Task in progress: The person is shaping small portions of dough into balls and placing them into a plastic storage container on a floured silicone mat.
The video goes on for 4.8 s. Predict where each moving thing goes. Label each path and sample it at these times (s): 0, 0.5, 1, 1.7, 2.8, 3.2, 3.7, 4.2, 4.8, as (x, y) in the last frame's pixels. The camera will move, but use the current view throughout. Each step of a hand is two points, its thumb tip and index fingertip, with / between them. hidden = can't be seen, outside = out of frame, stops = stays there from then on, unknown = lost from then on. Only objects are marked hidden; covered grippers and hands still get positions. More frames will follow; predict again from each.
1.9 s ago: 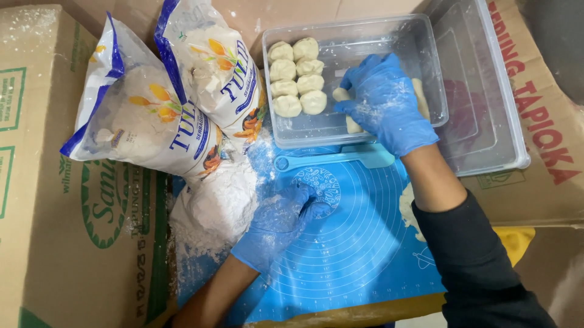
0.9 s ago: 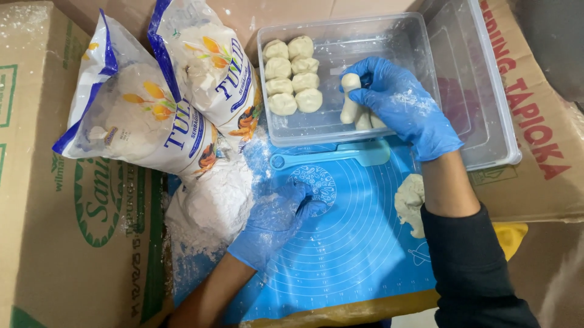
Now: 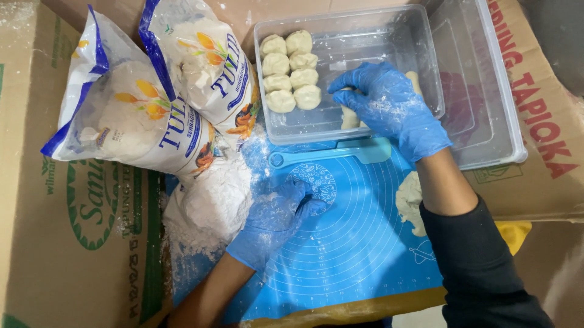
right hand: (334, 94)/(329, 92) (337, 85)/(339, 84) (352, 76)/(346, 74) (357, 92)/(345, 90) (349, 100)/(354, 100) (362, 73)/(356, 75) (359, 54)/(351, 59) (386, 23)/(370, 25) (414, 118)/(413, 114)

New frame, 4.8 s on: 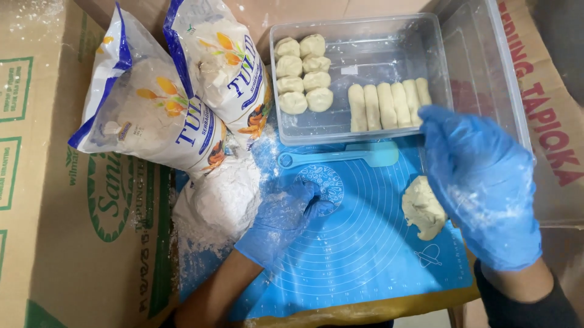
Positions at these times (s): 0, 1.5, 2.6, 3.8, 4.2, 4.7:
light blue plastic spatula: (339, 157) (339, 157) (342, 191) (341, 203) stops
large lump of dough: (423, 207) (422, 219) (459, 239) (376, 177) stops
left hand: (326, 204)/(315, 196) (329, 208)/(315, 195) (313, 170)/(318, 173) (311, 175)/(311, 179) (311, 178)/(312, 180) (311, 182)/(312, 183)
right hand: (429, 122)/(427, 118) (398, 222)/(418, 181) (434, 236)/(456, 222) (381, 160)/(381, 143) (387, 158)/(392, 148) (389, 158)/(390, 146)

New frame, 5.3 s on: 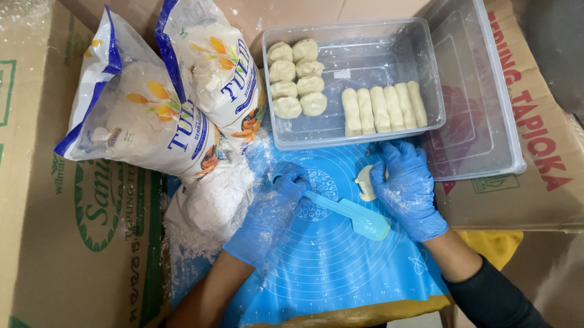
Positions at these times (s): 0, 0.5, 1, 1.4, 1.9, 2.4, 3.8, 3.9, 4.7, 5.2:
light blue plastic spatula: (335, 206) (336, 206) (335, 206) (336, 207) (335, 207) (334, 207) (333, 205) (333, 205) (335, 209) (338, 244)
large lump of dough: (370, 181) (370, 182) (369, 183) (369, 183) (392, 184) hidden (384, 163) (378, 159) (382, 167) (388, 167)
left hand: (305, 189)/(307, 189) (304, 192)/(308, 191) (303, 194)/(308, 193) (302, 194)/(308, 194) (300, 196)/(308, 195) (302, 184)/(310, 183) (309, 205)/(319, 192) (308, 206)/(318, 192) (299, 201)/(314, 191) (318, 237)/(311, 229)
right hand: (380, 163)/(380, 150) (380, 164)/(379, 148) (377, 167)/(372, 150) (377, 166)/(376, 165) (413, 164)/(417, 170) (363, 165)/(373, 168) (378, 162)/(394, 149) (374, 163)/(393, 154) (394, 173)/(394, 161) (398, 175)/(393, 158)

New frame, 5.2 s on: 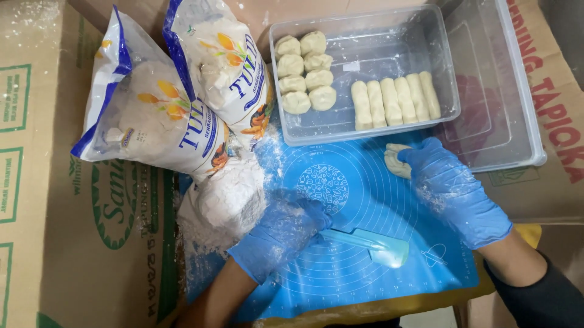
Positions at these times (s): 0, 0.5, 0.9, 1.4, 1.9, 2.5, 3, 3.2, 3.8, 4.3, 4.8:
light blue plastic spatula: (349, 239) (343, 252) stops
small piece of dough: hidden (437, 152) (320, 174) (323, 171) (320, 175) (323, 176) (322, 174) (325, 171) (332, 180) (329, 176) (319, 176)
left hand: (328, 231)/(322, 223) (330, 234)/(331, 215) (327, 185)/(316, 161) (329, 187)/(313, 158) (332, 192)/(314, 160) (323, 191)/(313, 158) (325, 178)/(316, 155) (328, 181)/(316, 154) (330, 188)/(321, 165) (329, 182)/(323, 162) (324, 185)/(311, 161)
right hand: (409, 168)/(404, 150) (414, 162)/(417, 131) (318, 180)/(320, 162) (325, 171)/(324, 152) (326, 174)/(321, 158) (319, 183)/(321, 160) (325, 181)/(320, 160) (324, 175)/(330, 160) (335, 178)/(330, 161) (327, 177)/(329, 156) (327, 186)/(322, 170)

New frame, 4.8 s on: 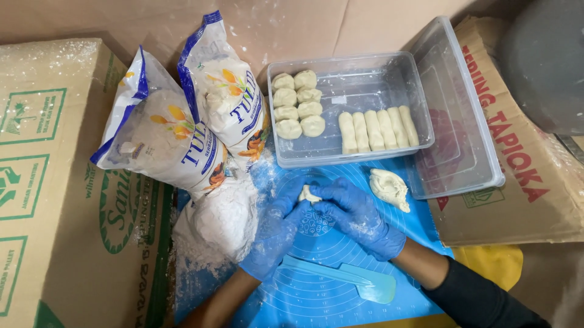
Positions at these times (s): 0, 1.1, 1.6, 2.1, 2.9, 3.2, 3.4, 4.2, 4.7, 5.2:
small piece of dough: (308, 195) hidden (339, 203) (326, 204) (328, 197) (343, 205) (338, 205) (319, 202) stops
left hand: (313, 204)/(302, 182) (293, 191)/(298, 185) (303, 193)/(304, 180) (304, 197)/(303, 181) (301, 197)/(300, 181) (302, 199)/(299, 177) (302, 197)/(298, 177) (309, 202)/(310, 188) (308, 203)/(312, 202) (315, 198)/(315, 183)
right hand: (315, 204)/(310, 189) (350, 179)/(348, 219) (339, 176)/(322, 186) (323, 194)/(311, 181) (333, 187)/(315, 173) (345, 168)/(326, 183) (357, 169)/(361, 212) (313, 212)/(308, 191) (320, 213)/(317, 211) (357, 190)/(352, 180)

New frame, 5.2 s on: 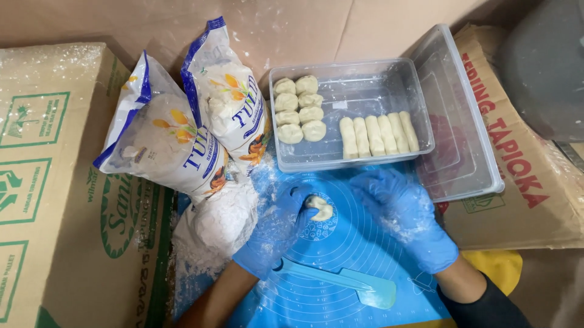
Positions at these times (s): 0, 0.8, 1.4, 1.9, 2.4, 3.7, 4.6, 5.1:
left hand: (317, 202)/(317, 188) (317, 222)/(315, 192) (315, 217)/(314, 190) (314, 215)/(311, 189) (314, 217)/(311, 203) (312, 214)/(316, 205) (304, 199)/(305, 188) (311, 216)/(306, 215)
right hand: (359, 194)/(354, 185) (375, 183)/(377, 175) (330, 210)/(316, 191) (318, 209)/(309, 201) (319, 214)/(317, 196) (321, 213)/(315, 208) (322, 208)/(316, 198) (315, 210)/(315, 220)

